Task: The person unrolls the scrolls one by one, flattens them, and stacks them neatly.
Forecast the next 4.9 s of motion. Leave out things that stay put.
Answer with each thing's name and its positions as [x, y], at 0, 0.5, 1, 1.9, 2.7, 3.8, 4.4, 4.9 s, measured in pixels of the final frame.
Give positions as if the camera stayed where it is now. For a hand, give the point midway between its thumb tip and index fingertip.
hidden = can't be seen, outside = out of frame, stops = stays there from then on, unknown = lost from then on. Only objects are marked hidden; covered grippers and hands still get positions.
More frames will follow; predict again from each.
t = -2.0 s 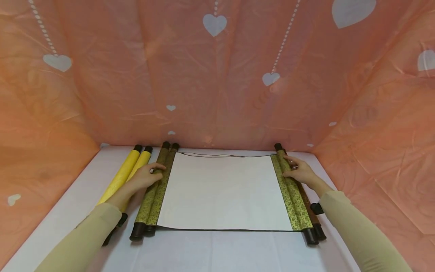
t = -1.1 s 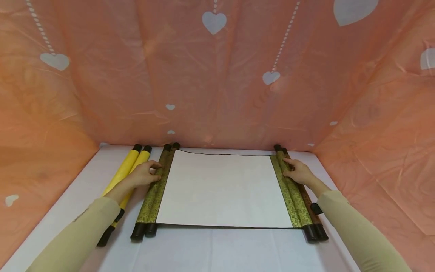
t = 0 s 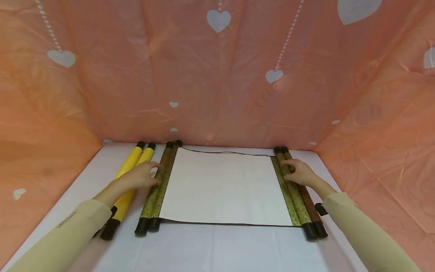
yellow scroll with black ends: [128, 184] [128, 184] [128, 184] [120, 185] [138, 172] [197, 167] [207, 171] [209, 173]
left hand: [157, 174] [118, 170] [112, 182] [110, 182] [125, 172] [189, 172] [197, 174] [194, 177]
right hand: [279, 170] [204, 166] [138, 182] [119, 192] [140, 179] [195, 172] [211, 177] [221, 179]

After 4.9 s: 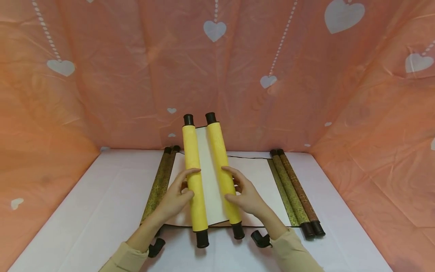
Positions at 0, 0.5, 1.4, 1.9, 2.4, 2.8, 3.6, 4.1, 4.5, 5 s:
yellow scroll with black ends: [209, 177] [214, 177] [215, 177] [215, 181] [217, 180] stops
left hand: [194, 181] [197, 184] [193, 181] [195, 181] [188, 179] [189, 180] [182, 179] [185, 179] [180, 176] [173, 174]
right hand: [221, 182] [229, 181] [236, 180] [235, 181] [246, 177] [245, 175] [256, 170] [254, 169] [259, 168] [262, 166]

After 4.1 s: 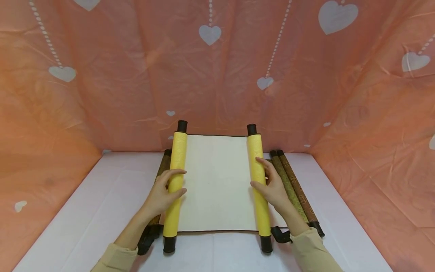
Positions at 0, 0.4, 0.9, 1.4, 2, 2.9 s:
left hand: [183, 181] [178, 178] [172, 176] [172, 178] [166, 176] [164, 177]
right hand: [251, 170] [256, 169] [260, 167] [259, 167] [266, 168] [269, 167]

